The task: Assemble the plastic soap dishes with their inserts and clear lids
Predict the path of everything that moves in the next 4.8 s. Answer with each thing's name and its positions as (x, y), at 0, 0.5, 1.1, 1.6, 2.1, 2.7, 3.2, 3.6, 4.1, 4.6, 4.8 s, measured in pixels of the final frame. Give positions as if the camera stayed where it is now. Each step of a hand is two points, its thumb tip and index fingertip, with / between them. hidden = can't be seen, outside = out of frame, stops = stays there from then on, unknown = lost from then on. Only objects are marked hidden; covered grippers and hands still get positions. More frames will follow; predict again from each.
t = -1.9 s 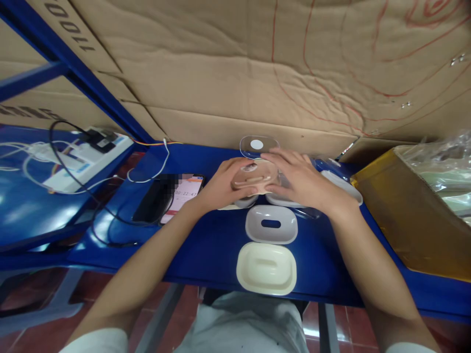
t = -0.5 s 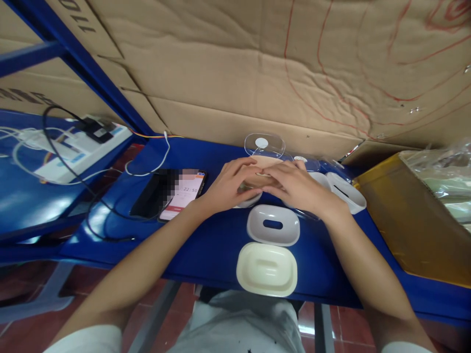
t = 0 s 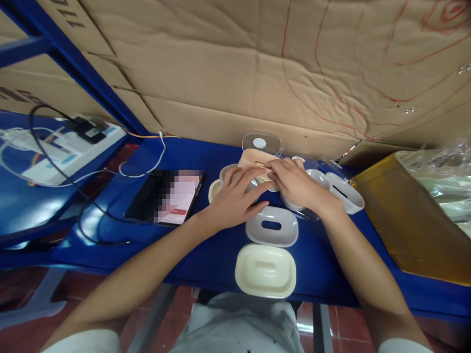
peach slotted soap dish insert: (259, 162) (263, 160) (302, 157) (324, 159) stops
cream soap dish base: (266, 271) (266, 271) (272, 274) (259, 266) (309, 251) (351, 235) stops
grey slotted soap dish insert: (272, 227) (272, 227) (272, 227) (269, 216) (269, 212) (268, 215) (280, 203) (266, 202) (259, 202) (262, 203) (259, 201)
grey slotted soap dish insert: (230, 176) (237, 185) (234, 182) (234, 182) (234, 182) (234, 180) (254, 202) (259, 244) (263, 249) (259, 248) (261, 237)
left hand: (265, 200)/(271, 187) (257, 193)/(262, 184) (276, 294)/(293, 254) (277, 264)/(288, 241) (272, 229)/(288, 228) (226, 194)/(239, 184) (248, 221)/(251, 215) (261, 273)/(262, 275) (268, 281)/(267, 267) (253, 227)/(258, 204) (251, 217)/(253, 205)
right hand: (271, 174)/(263, 172) (276, 166)/(267, 163) (314, 140)/(307, 142) (265, 275)/(259, 268) (305, 275)/(296, 264) (282, 248)/(272, 237) (276, 227)/(272, 215) (285, 226)/(268, 215) (288, 224)/(267, 214) (258, 283)/(253, 255) (269, 262)/(260, 251)

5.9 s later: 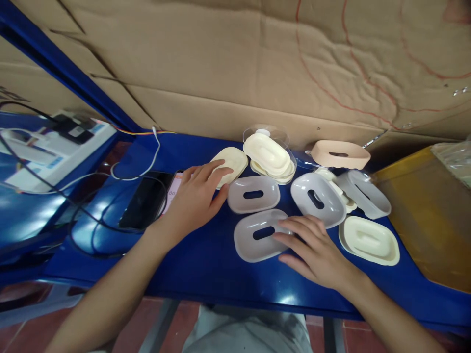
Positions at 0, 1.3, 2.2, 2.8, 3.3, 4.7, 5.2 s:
grey slotted soap dish insert: (263, 234) (271, 194) stops
grey slotted soap dish insert: (317, 199) (311, 210) (301, 250) (274, 250) (270, 245) (275, 252) (275, 252)
cream soap dish base: (227, 167) (217, 152) stops
cream soap dish base: (266, 154) (275, 160) (256, 274) (248, 259) (271, 250) (281, 263) hidden
clear lid with round sticker: hidden hidden (275, 156) (275, 156) (275, 156) (313, 188) (276, 240)
left hand: (225, 185)/(232, 173) (262, 164)/(274, 148) (239, 284)/(229, 231) (248, 268)/(241, 223) (253, 266)/(264, 226) (310, 206)/(297, 201) (247, 262)/(245, 223)
right hand: (282, 253)/(277, 238) (302, 237)/(306, 211) (297, 271)/(284, 243) (283, 275)/(270, 244) (276, 269)/(260, 252) (297, 234)/(354, 191) (288, 264)/(278, 234)

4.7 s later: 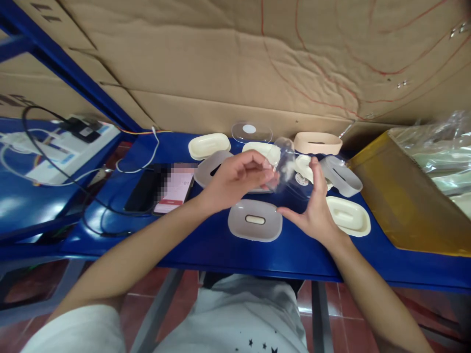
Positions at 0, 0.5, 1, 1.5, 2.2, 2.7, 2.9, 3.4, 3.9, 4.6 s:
grey slotted soap dish insert: (255, 221) (255, 221) (254, 218) (253, 219) (252, 220) (250, 220) (251, 219) (267, 212) (269, 201) (258, 201)
clear lid with round sticker: (283, 165) (258, 213) (255, 214) (255, 215) (253, 216) (252, 216) (253, 215) (269, 210) (271, 198) (260, 198)
left hand: (276, 174)/(269, 175) (235, 235)/(233, 201) (241, 237)/(244, 201) (241, 236)/(242, 199) (241, 239)/(241, 199) (241, 238)/(245, 199) (238, 234)/(241, 197) (229, 179)/(233, 160) (223, 182)/(219, 155) (225, 175)/(218, 152)
right hand: (276, 209)/(313, 164) (270, 236)/(260, 209) (268, 236)/(254, 214) (267, 234)/(252, 212) (261, 239)/(245, 219) (257, 241)/(244, 220) (259, 236)/(247, 217) (276, 228)/(265, 210) (281, 217)/(269, 202) (268, 218)/(263, 196)

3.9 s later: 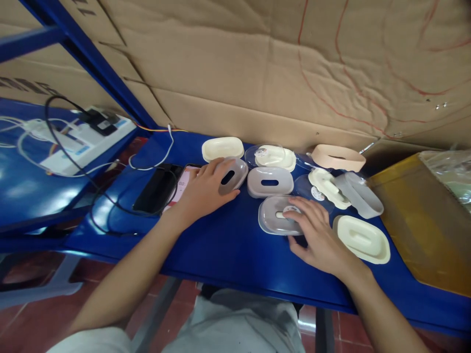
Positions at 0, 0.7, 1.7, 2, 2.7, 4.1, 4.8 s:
cream soap dish base: (362, 239) (362, 239) (362, 239) (362, 239) (362, 239) (362, 239) (375, 239)
grey slotted soap dish insert: (228, 176) (230, 170) (225, 169) (239, 176) (251, 195) (258, 216) (261, 215)
grey slotted soap dish insert: (284, 216) (272, 215) (273, 151) (247, 145) stops
clear lid with round sticker: (286, 213) (273, 212) (273, 148) (282, 158) (286, 161) (249, 141) (249, 141)
left hand: (235, 189)/(234, 161) (238, 183)/(234, 159) (235, 181)/(229, 159) (240, 192)/(243, 173) (246, 214)/(257, 199) (259, 220)/(265, 208) (256, 218)/(259, 195)
right hand: (293, 233)/(283, 217) (281, 233)/(277, 210) (282, 169)/(287, 150) (319, 184)/(315, 176) (297, 181)/(289, 161) (287, 176)/(274, 162) (322, 208)/(306, 204)

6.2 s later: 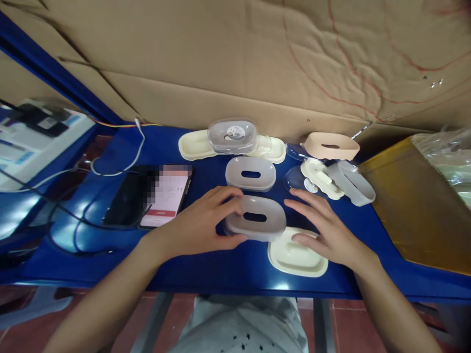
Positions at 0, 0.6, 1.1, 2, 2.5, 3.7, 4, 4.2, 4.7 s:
cream soap dish base: (297, 252) (296, 266) (281, 236) (273, 232) hidden hidden hidden hidden hidden
grey slotted soap dish insert: (255, 218) (300, 246) (282, 232) (273, 231) (274, 219) stops
clear lid with round sticker: (303, 183) (303, 183) (303, 183) (304, 195) (277, 216) stops
left hand: (242, 234)/(242, 219) (295, 280)/(289, 251) (272, 262)/(271, 237) (254, 247)/(259, 228) (262, 240)/(268, 200) stops
right hand: (289, 235)/(281, 204) (321, 280)/(311, 260) (299, 258)/(288, 243) (302, 210)/(303, 195) (287, 240)/(279, 225) (284, 239)/(269, 228) (283, 238)/(269, 228) (282, 236)/(268, 225) (282, 243)/(270, 229)

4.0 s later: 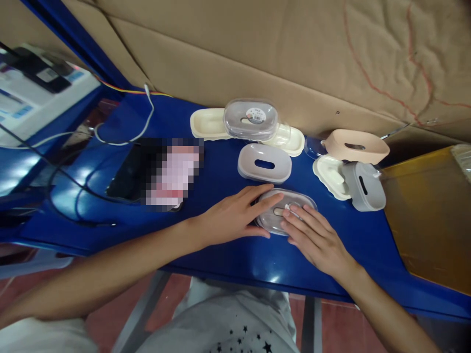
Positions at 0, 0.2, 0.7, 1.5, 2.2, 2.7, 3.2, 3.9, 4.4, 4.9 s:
grey slotted soap dish insert: (286, 214) (286, 213) (286, 214) (290, 219) (288, 183) (285, 170) stops
grey slotted soap dish insert: (264, 164) (264, 164) (264, 164) (264, 164) (266, 231) (267, 224) (270, 208) (285, 217) (289, 212) (280, 208)
cream soap dish base: (332, 176) (332, 176) (332, 176) (332, 176) (332, 176) (325, 189) (302, 223) (284, 235) (287, 214) (279, 209)
clear lid with round sticker: (287, 211) (287, 210) (287, 211) (292, 217) (290, 180) (287, 166) stops
left hand: (267, 235)/(287, 195) (268, 236)/(287, 193) (268, 235)/(285, 195) (270, 228)/(285, 196) (264, 261)/(262, 252) (260, 249)/(274, 237) (269, 234)/(278, 206) (279, 253)/(292, 217) (269, 231)/(279, 220) (266, 228)/(269, 217)
right hand: (290, 234)/(282, 223) (290, 232)/(282, 220) (288, 239)/(282, 224) (291, 235)/(292, 209) (306, 198)/(308, 168) (316, 206)/(318, 200) (301, 249)/(295, 244) (303, 234)/(299, 205) (304, 237)/(297, 211) (307, 227)/(301, 201)

